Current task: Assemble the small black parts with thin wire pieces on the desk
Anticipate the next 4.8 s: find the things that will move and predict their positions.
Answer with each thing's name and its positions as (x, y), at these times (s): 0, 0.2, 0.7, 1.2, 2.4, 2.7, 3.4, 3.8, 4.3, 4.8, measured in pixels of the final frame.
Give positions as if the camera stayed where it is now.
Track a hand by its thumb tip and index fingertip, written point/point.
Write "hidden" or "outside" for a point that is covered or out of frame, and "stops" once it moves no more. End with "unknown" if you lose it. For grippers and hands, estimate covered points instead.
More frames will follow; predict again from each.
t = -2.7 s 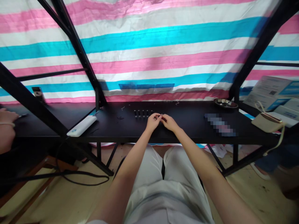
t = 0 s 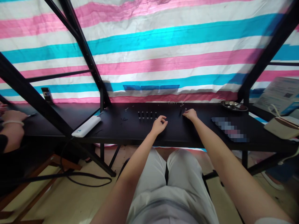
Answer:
small black bolt: (156, 115) (156, 115) (156, 115) (157, 116) (169, 118) stops
left hand: (167, 122)/(166, 119) (166, 122)/(166, 118) (163, 119)/(154, 110) (163, 117)/(159, 113) (168, 120)/(167, 118) (167, 119)/(166, 118) (166, 116)/(165, 121) (165, 115)/(165, 121) (163, 114)/(164, 120) (166, 120)/(165, 119)
right hand: (183, 115)/(184, 114) (183, 115)/(185, 115) (187, 118)/(186, 118) (179, 119)/(179, 120) (173, 119)/(172, 121) (173, 119)/(172, 121) (172, 119)/(172, 122) (172, 120)/(171, 120) (174, 119)/(171, 118) (171, 121)/(169, 119)

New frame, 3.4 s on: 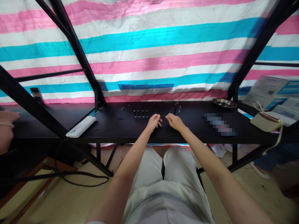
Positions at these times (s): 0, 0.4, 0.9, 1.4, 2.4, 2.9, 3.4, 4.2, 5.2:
small black bolt: (163, 116) (162, 116) (163, 116) (163, 117) (175, 111) stops
left hand: (160, 114)/(160, 119) (160, 113)/(159, 119) (158, 112)/(158, 118) (161, 118)/(160, 117) (162, 121)/(162, 119) (162, 122)/(162, 120) (162, 122)/(163, 120) (162, 122)/(162, 121) (159, 120)/(159, 116)
right hand: (166, 117)/(166, 119) (166, 117)/(165, 118) (168, 117)/(166, 116) (166, 119)/(164, 117) (173, 114)/(173, 114) (175, 113)/(175, 113) (178, 113)/(180, 113) (179, 113)/(179, 113) (182, 115)/(181, 116)

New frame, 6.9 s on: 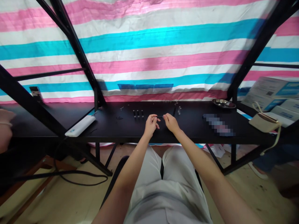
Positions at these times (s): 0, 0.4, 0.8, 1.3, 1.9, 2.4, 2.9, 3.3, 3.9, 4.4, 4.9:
small black bolt: (160, 116) (160, 117) (159, 117) (159, 117) (157, 117) (157, 118) (158, 117) (160, 119) (175, 112) stops
right hand: (164, 116)/(164, 120) (164, 116)/(163, 119) (164, 116)/(163, 119) (163, 117)/(162, 119) (161, 119)/(158, 118) (161, 119)/(159, 119) (162, 118)/(160, 118) (161, 121)/(159, 121) (175, 114)/(176, 114) (174, 114)/(175, 115) (177, 116)/(179, 117)

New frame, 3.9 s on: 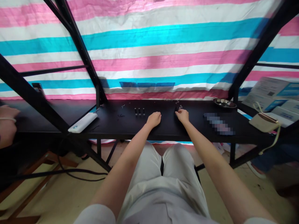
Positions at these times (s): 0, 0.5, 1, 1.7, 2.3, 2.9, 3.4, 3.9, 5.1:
small black bolt: (143, 111) (143, 111) (143, 111) (143, 111) (143, 111) (144, 109) (166, 111) (165, 112) (161, 112)
left hand: (161, 115)/(161, 117) (160, 116)/(159, 118) (159, 117)/(159, 118) (159, 116)/(159, 118) (153, 111)/(154, 106) (146, 113)/(148, 111) (163, 110)/(164, 109) (162, 110)/(162, 110) (159, 109)/(156, 110)
right hand: (176, 112)/(177, 112) (175, 113)/(176, 113) (178, 115)/(180, 116) (179, 114)/(181, 114) (170, 114)/(170, 116) (165, 113)/(163, 113) (170, 110)/(168, 114) (168, 111)/(167, 115) (165, 113)/(164, 113)

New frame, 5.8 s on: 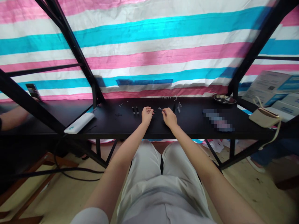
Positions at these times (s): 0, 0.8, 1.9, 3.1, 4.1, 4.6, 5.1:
small black bolt: (160, 110) (158, 114) (174, 110) (174, 111) hidden hidden hidden
left hand: (154, 110)/(151, 109) (158, 114)/(156, 110) (158, 114)/(158, 114) (158, 114)/(158, 114) (156, 113)/(157, 112) (143, 110)/(141, 105) (144, 111)/(146, 109)
right hand: (163, 112)/(161, 111) (159, 116)/(158, 116) (174, 112)/(175, 113) (177, 113)/(180, 114) (163, 109)/(163, 112) (162, 111)/(162, 115) (162, 111)/(162, 115)

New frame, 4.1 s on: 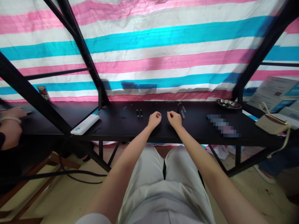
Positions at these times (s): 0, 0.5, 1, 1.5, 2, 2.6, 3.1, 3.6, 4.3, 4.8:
small black bolt: (141, 113) (142, 112) (143, 111) (163, 114) (161, 115) (161, 116) (161, 114) (161, 118) (165, 118) (178, 116)
left hand: (160, 117)/(161, 116) (147, 114)/(145, 108) (148, 114)/(150, 112) (162, 113)/(162, 111) (159, 114)/(158, 114) (159, 113)/(157, 115) (160, 114)/(158, 115) (162, 116)/(161, 118) stops
right hand: (168, 113)/(167, 116) (166, 115)/(166, 118) (166, 115)/(166, 118) (165, 115)/(164, 117) (165, 116)/(164, 117) (164, 117)/(163, 115) (165, 116)/(164, 116) (163, 120)/(161, 119) (165, 118)/(165, 118) (178, 118)/(179, 119)

